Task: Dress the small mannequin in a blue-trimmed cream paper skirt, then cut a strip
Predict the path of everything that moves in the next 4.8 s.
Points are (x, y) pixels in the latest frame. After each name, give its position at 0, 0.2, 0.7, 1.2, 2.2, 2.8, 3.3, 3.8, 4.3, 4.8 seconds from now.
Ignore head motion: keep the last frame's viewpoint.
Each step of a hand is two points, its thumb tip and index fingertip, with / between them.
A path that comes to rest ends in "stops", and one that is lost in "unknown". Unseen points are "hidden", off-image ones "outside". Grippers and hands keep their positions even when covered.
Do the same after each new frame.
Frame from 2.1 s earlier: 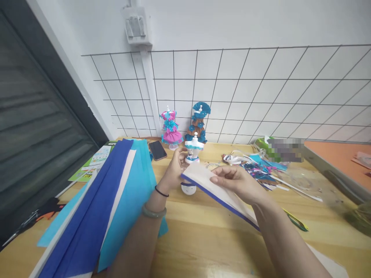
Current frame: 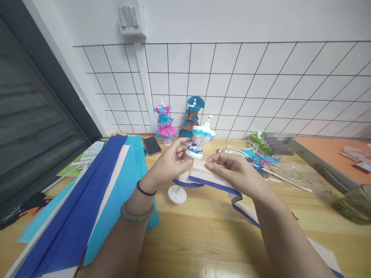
blue-trimmed cream paper strip: (237, 198) (238, 202) (240, 202) (240, 200) (240, 200) (239, 200) (205, 172) (206, 171) (237, 202) (239, 203)
right hand: (207, 165)/(206, 170) (206, 165)/(209, 170) (205, 164)/(207, 167) (204, 165)/(208, 170) (205, 162)/(210, 167) (204, 162)/(209, 165) (203, 161)/(210, 162) (206, 162)/(209, 164) (208, 164)/(204, 167) (206, 165)/(200, 168)

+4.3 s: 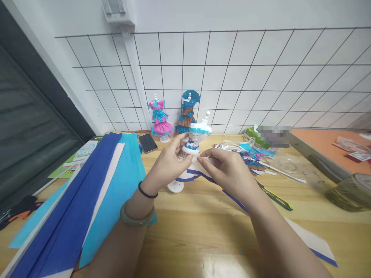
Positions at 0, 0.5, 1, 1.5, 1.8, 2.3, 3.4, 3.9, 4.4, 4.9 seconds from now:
small white mannequin with turquoise-trimmed bodice: (191, 150) (191, 150) (192, 150) (193, 150) (194, 150) (195, 151) (181, 151) (182, 151) (184, 149) (188, 149)
blue-trimmed cream paper strip: (233, 198) (235, 199) (235, 198) (235, 197) (236, 196) (235, 195) (190, 163) (187, 164) (232, 188) (233, 191)
left hand: (194, 156)/(192, 134) (195, 156)/(193, 133) (193, 156)/(191, 132) (196, 157)/(194, 133) (198, 157)/(196, 132) (198, 158)/(196, 134) (189, 149)/(184, 141) (190, 150)/(186, 141) (190, 149)/(184, 136) (190, 152)/(185, 142)
right hand: (203, 160)/(200, 163) (201, 161)/(196, 165) (200, 161)/(196, 164) (200, 161)/(200, 164) (200, 159)/(204, 162) (201, 158)/(204, 161) (199, 168)/(192, 165) (192, 169)/(186, 169) (205, 156)/(203, 158) (200, 162)/(204, 171)

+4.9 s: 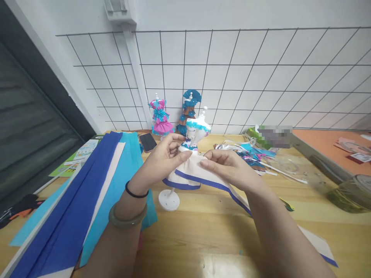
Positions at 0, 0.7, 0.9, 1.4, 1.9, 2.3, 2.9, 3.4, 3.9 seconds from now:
small white mannequin with turquoise-trimmed bodice: (189, 148) (192, 152) (193, 152) (194, 152) (194, 152) (193, 153) (194, 154) (194, 155) (192, 153)
left hand: (191, 152)/(186, 141) (194, 159)/(192, 140) (195, 160)/(194, 141) (196, 160)/(195, 140) (196, 159)/(195, 140) (199, 161)/(195, 140) (199, 162)/(197, 141) (197, 161)/(197, 142) (197, 161)/(193, 140)
right hand: (202, 162)/(205, 171) (202, 162)/(201, 170) (201, 165)/(199, 170) (201, 162)/(203, 166) (204, 161)/(206, 166) (201, 167)/(200, 173) (201, 166)/(199, 171) (200, 170)/(200, 174) (202, 166)/(202, 175)

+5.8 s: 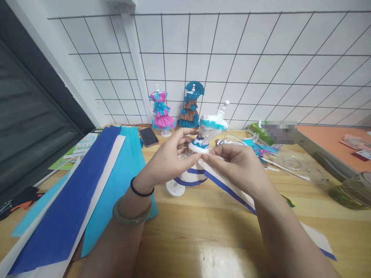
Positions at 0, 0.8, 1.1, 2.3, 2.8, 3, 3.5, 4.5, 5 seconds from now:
right hand: (204, 155)/(209, 164) (204, 157)/(208, 165) (203, 157)/(206, 164) (209, 162)/(206, 168) (206, 160)/(202, 162) (206, 158)/(204, 161) (206, 159)/(203, 162) (207, 156)/(209, 158) (206, 156)/(211, 157)

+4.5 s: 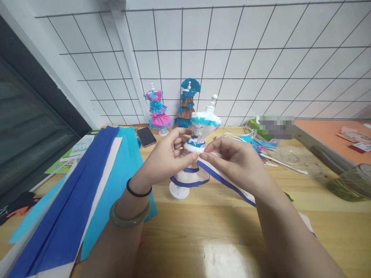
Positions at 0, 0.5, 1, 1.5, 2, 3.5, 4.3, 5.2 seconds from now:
blue-trimmed cream paper strip: (237, 189) (238, 189) (238, 189) (238, 191) (237, 191) (236, 187) (214, 176) (221, 185)
left hand: (200, 155)/(195, 135) (202, 153)/(194, 135) (199, 152)/(195, 135) (199, 154)/(194, 135) (199, 154)/(196, 135) (196, 157)/(193, 135) (196, 163)/(196, 139) (196, 159)/(196, 137)
right hand: (203, 154)/(206, 157) (202, 155)/(208, 155) (203, 157)/(204, 161) (202, 158)/(205, 161) (203, 156)/(205, 162) (207, 161)/(202, 167) (199, 177)/(204, 181) (196, 178)/(197, 178)

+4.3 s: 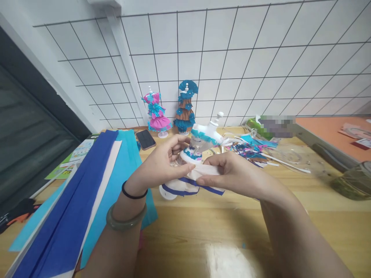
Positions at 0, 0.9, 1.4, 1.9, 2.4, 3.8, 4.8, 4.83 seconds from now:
small white mannequin with turquoise-trimmed bodice: (191, 157) (190, 155) (188, 151) (177, 148) (173, 146) (183, 150) (188, 152) (188, 152)
blue-trimmed cream paper strip: (213, 179) (221, 188) (220, 183) (264, 201) (243, 201) (225, 187) (210, 176) (210, 176)
left hand: (195, 166)/(194, 142) (195, 162)/(194, 140) (190, 159)/(193, 138) (184, 152)/(179, 137) (180, 149)/(174, 136) (190, 157)/(184, 135) (193, 160)/(190, 136) (193, 160)/(190, 136)
right hand: (198, 180)/(204, 185) (195, 182)/(197, 181) (193, 172)/(196, 162) (195, 164)/(183, 159) (183, 172)/(180, 175) (198, 163)/(195, 167) (196, 163)/(201, 163) (196, 163)/(201, 163)

